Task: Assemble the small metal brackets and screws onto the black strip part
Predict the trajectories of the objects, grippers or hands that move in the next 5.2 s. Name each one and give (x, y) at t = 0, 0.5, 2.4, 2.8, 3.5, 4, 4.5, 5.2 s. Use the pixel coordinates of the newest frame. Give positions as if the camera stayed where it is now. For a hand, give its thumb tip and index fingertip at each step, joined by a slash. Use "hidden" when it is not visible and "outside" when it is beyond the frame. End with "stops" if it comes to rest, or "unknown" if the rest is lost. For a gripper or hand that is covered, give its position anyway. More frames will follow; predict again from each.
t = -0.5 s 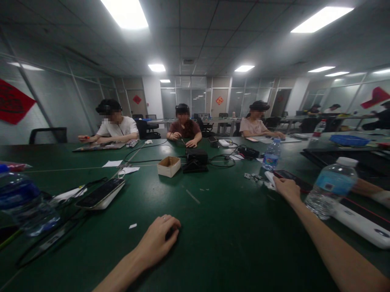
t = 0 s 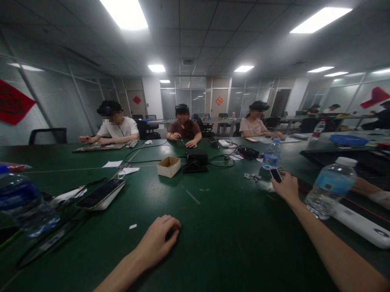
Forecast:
black strip part with white frame: (276, 176) hidden (181, 242) stops
pile of small metal brackets and screws: (253, 177) (253, 177) (251, 177) (251, 177) (252, 177) (253, 178) (249, 176) (216, 198)
left hand: (176, 231)/(180, 232) (175, 231)/(180, 232) (175, 229)/(187, 225) stops

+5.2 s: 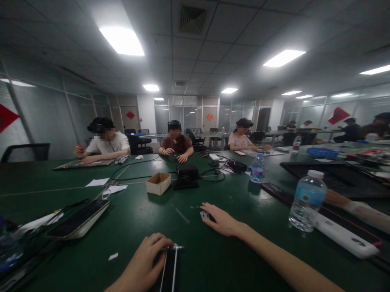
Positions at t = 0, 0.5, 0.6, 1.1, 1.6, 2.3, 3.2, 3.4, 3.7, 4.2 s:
black strip part with white frame: (169, 270) (176, 267) (177, 268) (176, 270) (174, 269) (178, 271) (178, 272) (177, 271) (178, 264) (179, 263)
left hand: (163, 251)/(175, 248) (170, 242)/(180, 241) (170, 243)/(180, 240) (169, 244)/(180, 241) (168, 245)/(179, 241) (166, 249)/(175, 242) (164, 253)/(174, 244) (163, 253)/(174, 243) (165, 251)/(174, 244) (167, 247)/(175, 246)
right hand: (204, 217)/(201, 204) (233, 196)/(237, 191) (226, 200)/(228, 193) (227, 208)/(221, 200) (224, 212)/(223, 212) (226, 213)/(230, 219) (225, 219)/(225, 221) (224, 218)/(224, 220) (206, 227)/(202, 228) (193, 243)/(187, 246)

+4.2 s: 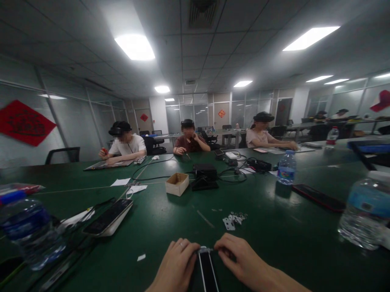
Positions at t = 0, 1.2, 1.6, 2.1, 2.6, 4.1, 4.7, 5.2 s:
black strip part with white frame: (208, 272) (210, 272) (210, 272) (212, 269) (213, 271) (216, 284) (214, 280) (213, 275)
left hand: (194, 253)/(202, 252) (195, 259)/(204, 256) (195, 259)/(205, 255) (198, 258)/(207, 256) stops
right hand: (221, 251)/(215, 254) (220, 255)/(214, 257) (221, 255)/(215, 257) (219, 259)/(214, 257) (240, 221)/(236, 215) (225, 246)/(220, 247) (225, 258)/(220, 255) (224, 260)/(220, 256)

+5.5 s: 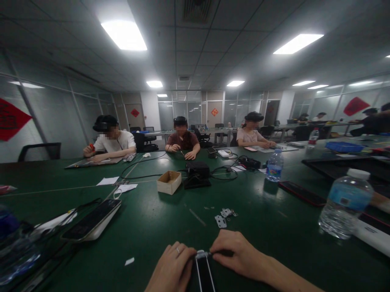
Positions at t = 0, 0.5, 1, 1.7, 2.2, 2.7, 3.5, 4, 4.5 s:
black strip part with white frame: (204, 274) (208, 285) (209, 291) (210, 291) outside outside outside stops
small metal screw: (210, 253) (211, 251) (211, 253) (211, 253) (212, 254) (212, 255) (210, 256) (210, 256) (210, 263)
left hand: (188, 260)/(199, 257) (191, 259)/(200, 259) (191, 259)/(200, 257) (190, 258)/(200, 258) (191, 259)/(200, 259) (189, 259)/(199, 260) (187, 262)/(197, 261) (189, 263)/(199, 259) (188, 269)/(205, 256)
right hand: (214, 257)/(209, 256) (214, 257)/(208, 254) (213, 256)/(209, 253) (210, 255)/(209, 256) (213, 256)/(209, 254) (214, 261)/(209, 258) (209, 259)/(210, 259) (210, 257)/(209, 255) (212, 265)/(211, 262)

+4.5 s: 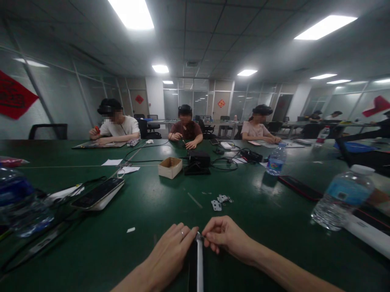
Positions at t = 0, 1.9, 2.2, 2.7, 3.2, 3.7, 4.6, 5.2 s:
black strip part with white frame: (197, 265) (200, 266) (196, 270) (199, 275) hidden hidden (197, 278) (193, 286)
small metal screw: (202, 236) (200, 241) (199, 252) hidden hidden hidden (202, 249) (201, 258)
left hand: (182, 241)/(198, 231) (187, 245)/(195, 237) (191, 249)/(191, 254) (196, 274)/(192, 274) (210, 283)/(197, 278) (204, 262)/(192, 271) (187, 247)/(192, 252) (194, 253)/(193, 263)
right hand: (204, 237)/(203, 236) (199, 237)/(198, 241) (200, 251)/(199, 253) (209, 272)/(207, 287) (209, 286)/outside (204, 279)/(209, 271) (201, 247)/(205, 246) (202, 257)/(205, 256)

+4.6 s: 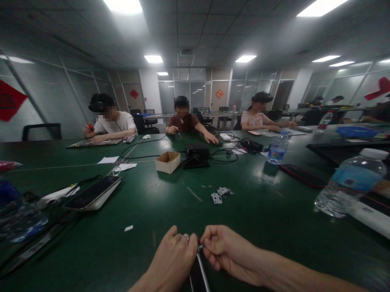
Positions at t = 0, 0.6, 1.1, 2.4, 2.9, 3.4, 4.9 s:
black strip part with white frame: (199, 273) (194, 282) (196, 291) (193, 273) (200, 253) stops
small metal screw: (201, 247) (200, 257) (204, 267) (198, 237) hidden hidden hidden
left hand: (187, 243)/(193, 247) (194, 249)/(194, 259) (204, 280)/(198, 289) (182, 235)/(187, 237) (184, 228)/(187, 227) stops
right hand: (200, 246)/(205, 243) (201, 257)/(205, 253) (204, 273)/(204, 264) (195, 244)/(191, 240) (205, 224)/(201, 222) (207, 224)/(205, 221) (234, 184)/(231, 184)

